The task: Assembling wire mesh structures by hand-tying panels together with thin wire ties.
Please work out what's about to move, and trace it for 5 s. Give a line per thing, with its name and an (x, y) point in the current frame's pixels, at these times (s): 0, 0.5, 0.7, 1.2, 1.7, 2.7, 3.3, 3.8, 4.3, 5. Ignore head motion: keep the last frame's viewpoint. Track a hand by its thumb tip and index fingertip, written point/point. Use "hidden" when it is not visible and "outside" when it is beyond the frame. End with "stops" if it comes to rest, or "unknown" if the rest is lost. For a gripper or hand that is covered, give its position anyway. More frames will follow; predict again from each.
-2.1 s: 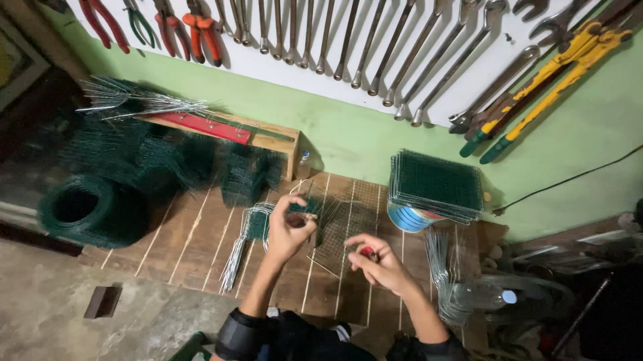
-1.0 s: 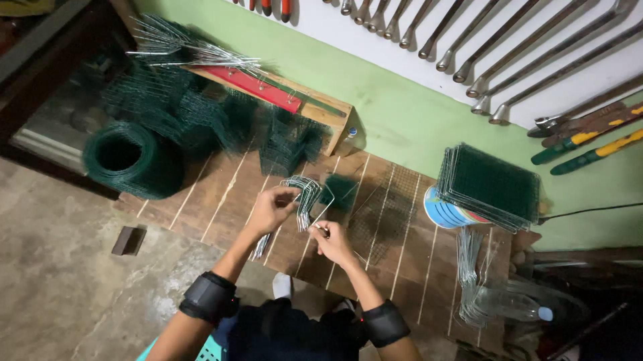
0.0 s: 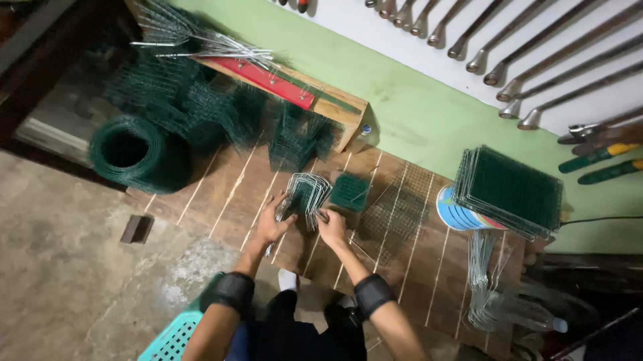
red-handled pliers: (323, 217) (421, 239) (470, 254) (519, 313) (515, 313) (532, 323) (531, 324) (533, 332) (545, 346) (488, 290)
long bent silver wire: hidden hidden hidden hidden hidden hidden hidden (500, 311) (531, 317) (474, 245)
left hand: (295, 218)/(287, 193) (284, 230)/(280, 205) (325, 228)/(322, 204) (452, 259)/(459, 244) (406, 267)/(411, 253) (455, 269)/(461, 254) (520, 305)/(520, 289) (495, 300)/(490, 286) (521, 321)/(541, 300) (463, 274)/(469, 261)
right hand: (317, 214)/(320, 210) (418, 231)/(413, 229) (466, 245)/(460, 240) (513, 310)/(511, 300) (515, 306)/(515, 301) (527, 324)/(536, 315) (527, 315)/(523, 313) (526, 322)/(522, 320) (544, 330)/(547, 316) (475, 285)/(471, 281)

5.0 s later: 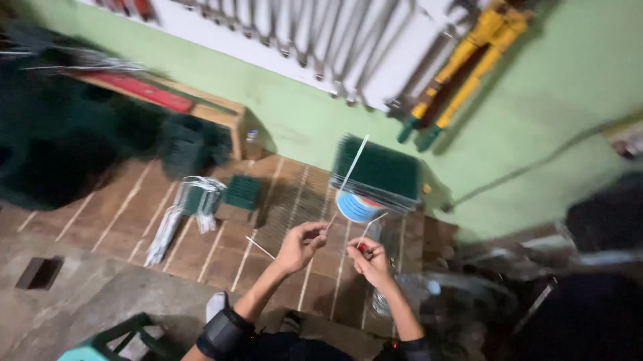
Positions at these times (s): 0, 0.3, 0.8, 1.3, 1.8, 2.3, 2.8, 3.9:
red-handled pliers: (363, 249) (299, 232) (272, 208) (281, 198) (280, 183) (273, 204) (307, 203) (297, 200)
long bent silver wire: (335, 213) (245, 205) (162, 203) (170, 194) (170, 194) (188, 185) (229, 183) (244, 183)
small green mesh square: hidden hidden (252, 205) (261, 197) (256, 193) (245, 193) (277, 212) (279, 216)
left hand: (325, 239)/(330, 227) (241, 230)/(242, 213) (164, 228)/(163, 212) (173, 227)/(172, 211) (174, 224)/(173, 208) (191, 211)/(191, 194) (229, 210)/(229, 191) (233, 204)/(237, 187)
right hand: (350, 249)/(348, 246) (283, 234)/(283, 226) (253, 221)/(270, 187) (264, 211)/(274, 181) (267, 193)/(282, 157) (269, 188)/(261, 184) (292, 197)/(287, 194) (287, 205)/(288, 192)

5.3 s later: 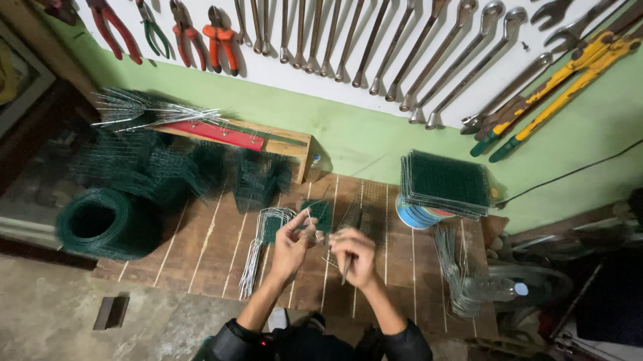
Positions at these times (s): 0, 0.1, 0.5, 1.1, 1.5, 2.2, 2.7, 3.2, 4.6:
red-handled pliers: (350, 251) (347, 251) (341, 266) (345, 268) (357, 243) (346, 243) (364, 240) (382, 233) (403, 219)
long bent silver wire: (313, 208) (313, 211) (299, 230) (297, 228) (298, 214) (301, 212) (314, 211) (335, 210) (306, 206)
small green mesh square: (340, 229) (336, 233) (314, 253) (314, 252) (324, 226) (324, 227) (341, 225) (356, 222) (414, 188)
left hand: (312, 227)/(309, 210) (310, 227)/(309, 209) (293, 217)/(290, 204) (290, 212)/(288, 203) (292, 211)/(290, 199) (292, 218)/(302, 210) (314, 231)/(313, 225) (327, 226)/(335, 222) (303, 227)/(304, 212)
right hand: (336, 244)/(335, 247) (329, 251)/(332, 256) (326, 272)/(325, 269) (330, 270)/(328, 269) (342, 238)/(344, 234) (342, 225)/(340, 220) (357, 225)/(356, 222) (371, 226)/(370, 225) (404, 203)/(411, 206)

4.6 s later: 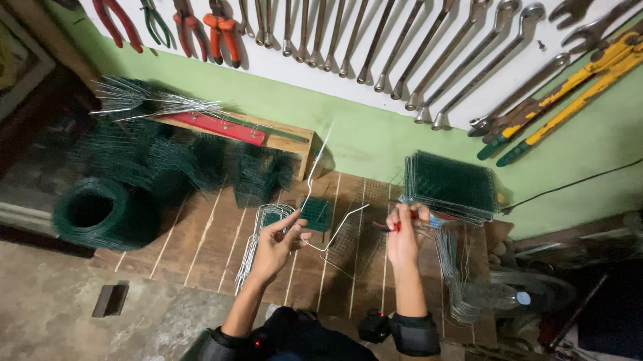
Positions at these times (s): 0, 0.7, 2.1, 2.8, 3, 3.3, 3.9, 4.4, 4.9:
red-handled pliers: (402, 222) (342, 227) (333, 231) (335, 223) (335, 225) (334, 227) (340, 228) (337, 232) (336, 233)
long bent silver wire: (303, 206) (299, 214) (285, 199) (281, 200) stops
small green mesh square: (414, 191) (317, 217) (307, 217) (302, 215) stops
left hand: (299, 227)/(301, 211) (293, 243)/(297, 221) (272, 212)/(279, 201) (279, 220)/(274, 191) (299, 233)/(278, 189) (300, 229)/(299, 203) (299, 228)/(298, 205) (302, 233)/(298, 209) (302, 232)/(300, 212)
right hand: (403, 206)/(411, 209) (329, 227)/(334, 228) (323, 220)/(319, 216) (321, 213)/(320, 208) (319, 214)/(319, 209) (321, 214)/(319, 206) (328, 218)/(339, 204) (327, 222)/(335, 210) (327, 223)/(333, 213)

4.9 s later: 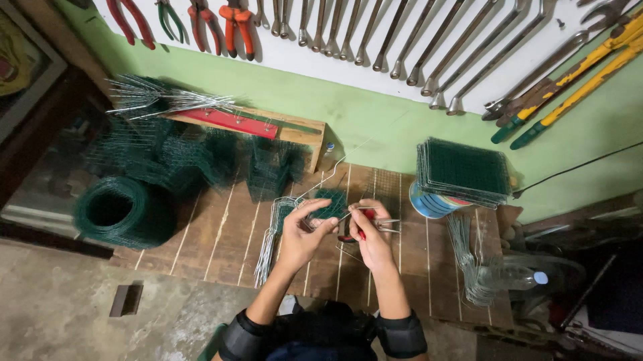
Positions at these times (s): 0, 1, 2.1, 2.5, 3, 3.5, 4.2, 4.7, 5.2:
red-handled pliers: (366, 223) (354, 213) (383, 210) (398, 207) (400, 211) stops
long bent silver wire: (308, 192) (308, 184) (329, 179) (343, 181) (349, 182) (349, 184) (348, 188) (348, 191) (352, 186)
small green mesh square: (330, 208) (329, 203) (348, 198) (363, 199) (369, 202) stops
left hand: (334, 222)/(331, 202) (329, 220)/(322, 193) (356, 212)/(352, 189) (372, 224)/(368, 191) (378, 224)/(377, 197) (374, 222)/(373, 200) (366, 217)/(363, 194) (371, 226)/(367, 195) (370, 223)/(355, 185)
right hand: (356, 213)/(361, 203) (344, 209)/(348, 193) (373, 201)/(373, 193) (390, 198)/(392, 190) (394, 200)/(398, 193) (393, 204)/(396, 197) (390, 210)/(395, 207) (387, 211)/(392, 208) (388, 210)/(391, 199)

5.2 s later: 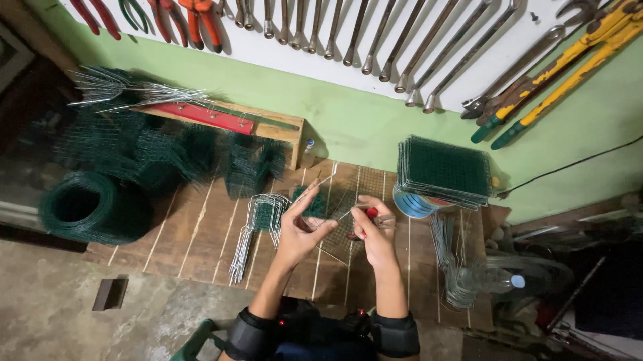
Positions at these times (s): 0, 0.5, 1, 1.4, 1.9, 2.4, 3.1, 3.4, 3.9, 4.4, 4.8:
red-handled pliers: (369, 217) (365, 220) (367, 216) (370, 213) (381, 202) (375, 204) (338, 218) (334, 215) (326, 209) (320, 216) (318, 219)
long bent silver wire: (318, 186) (311, 184) (317, 182) (321, 183) (329, 184) (316, 177) (297, 179) (288, 178) (279, 172) (279, 175) (275, 176)
small green mesh square: (331, 205) (326, 204) (329, 205) (333, 204) (338, 205) (327, 201) (304, 198) (299, 196) (294, 194) stops
left hand: (334, 225)/(319, 186) (328, 223)/(311, 184) (330, 224)/(314, 185) (330, 227)/(319, 185) (333, 229)/(325, 189) (327, 224)/(315, 180) (304, 219)/(294, 179) (301, 218)/(288, 180) (297, 216)/(278, 177) (294, 219)/(275, 183) (289, 216)/(271, 182)
right hand: (355, 211)/(359, 199) (356, 213)/(359, 198) (355, 213)/(360, 204) (355, 213)/(352, 209) (361, 214)/(357, 211) (355, 208)/(353, 204) (335, 209)/(334, 206) (329, 206)/(326, 200) (322, 207)/(323, 198) (322, 210)/(316, 210) (319, 213)/(313, 212)

